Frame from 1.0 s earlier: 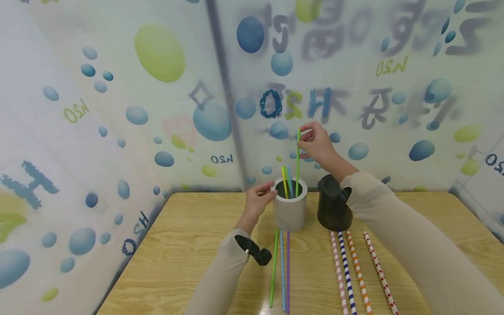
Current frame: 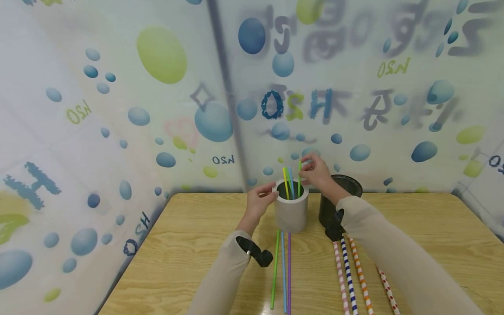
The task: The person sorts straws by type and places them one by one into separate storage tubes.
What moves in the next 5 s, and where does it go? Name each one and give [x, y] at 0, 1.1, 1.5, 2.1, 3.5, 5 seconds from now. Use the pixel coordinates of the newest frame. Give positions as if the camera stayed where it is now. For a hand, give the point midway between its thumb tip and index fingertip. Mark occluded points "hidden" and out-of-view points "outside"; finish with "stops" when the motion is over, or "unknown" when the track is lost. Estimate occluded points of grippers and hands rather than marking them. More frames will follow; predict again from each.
right hand: [296, 167] [294, 170] [296, 175] [301, 203] [287, 237] [286, 240]

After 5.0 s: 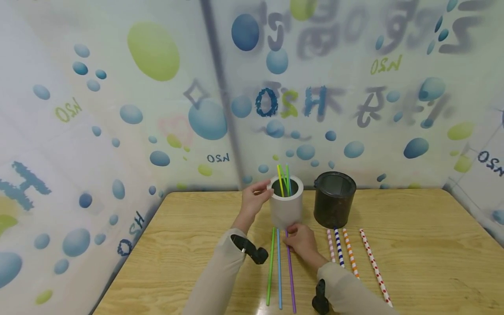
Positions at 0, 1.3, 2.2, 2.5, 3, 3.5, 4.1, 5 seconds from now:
purple plastic straw: [291, 271] [300, 268] [305, 225] [305, 198] [302, 160] [300, 166] [297, 178] [290, 180]
right hand: [282, 238] [285, 231] [298, 189] [301, 165] [302, 129] [297, 141] [294, 165] [289, 170]

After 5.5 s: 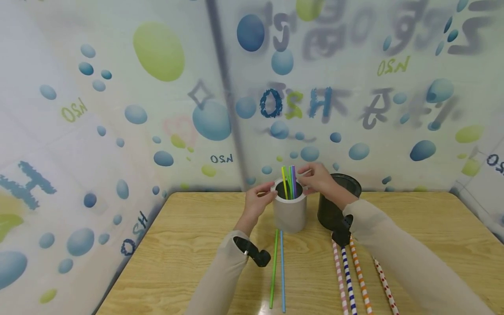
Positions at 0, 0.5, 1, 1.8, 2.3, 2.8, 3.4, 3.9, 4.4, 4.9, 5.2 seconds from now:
blue plastic straw: [283, 270] [283, 270] [283, 270] [283, 270] [283, 270] [282, 272] [285, 272] [291, 272] [295, 271] [296, 269] [297, 266]
right hand: [295, 177] [297, 197] [293, 218] [282, 233] [277, 238] [276, 239] [278, 240] [280, 240] [281, 239] [284, 235] [285, 230]

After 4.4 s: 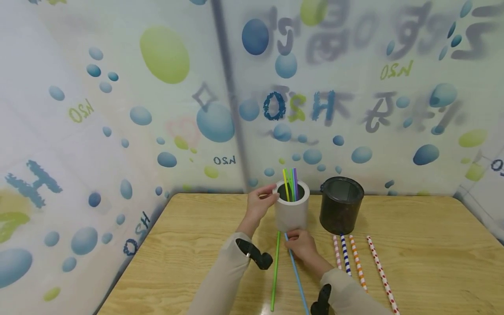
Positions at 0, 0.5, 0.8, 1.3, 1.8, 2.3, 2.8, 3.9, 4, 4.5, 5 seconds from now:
blue plastic straw: [297, 274] [298, 271] [298, 268] [301, 257] [310, 230] [306, 187] [306, 162] [303, 176] [302, 179] [298, 184] [298, 185]
right hand: [283, 242] [286, 237] [287, 233] [290, 219] [300, 193] [300, 156] [302, 130] [299, 163] [298, 166] [295, 175] [294, 176]

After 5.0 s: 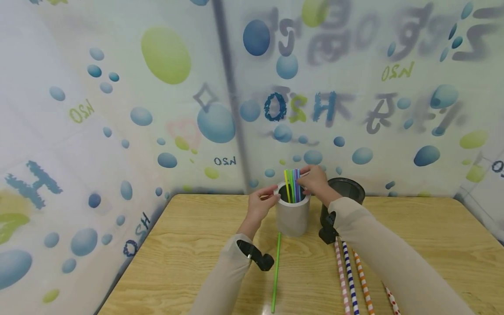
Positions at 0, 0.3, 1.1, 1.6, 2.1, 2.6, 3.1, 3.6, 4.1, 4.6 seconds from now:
right hand: [295, 177] [298, 177] [297, 199] [292, 223] [281, 238] [275, 242] stops

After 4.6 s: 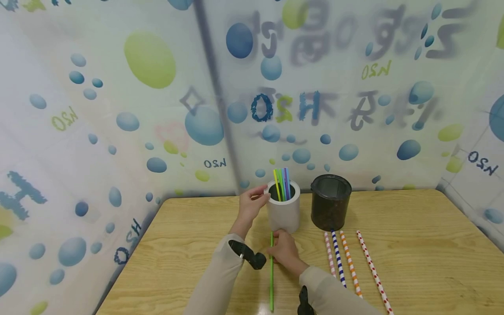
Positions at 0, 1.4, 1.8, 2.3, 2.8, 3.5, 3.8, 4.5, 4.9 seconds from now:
green plastic straw: [272, 271] [278, 263] [286, 250] [293, 222] [297, 181] [296, 167] [295, 171] [292, 179] [291, 182]
right hand: [267, 243] [268, 234] [275, 221] [285, 195] [295, 158] [294, 148] [291, 158] [288, 173] [287, 176]

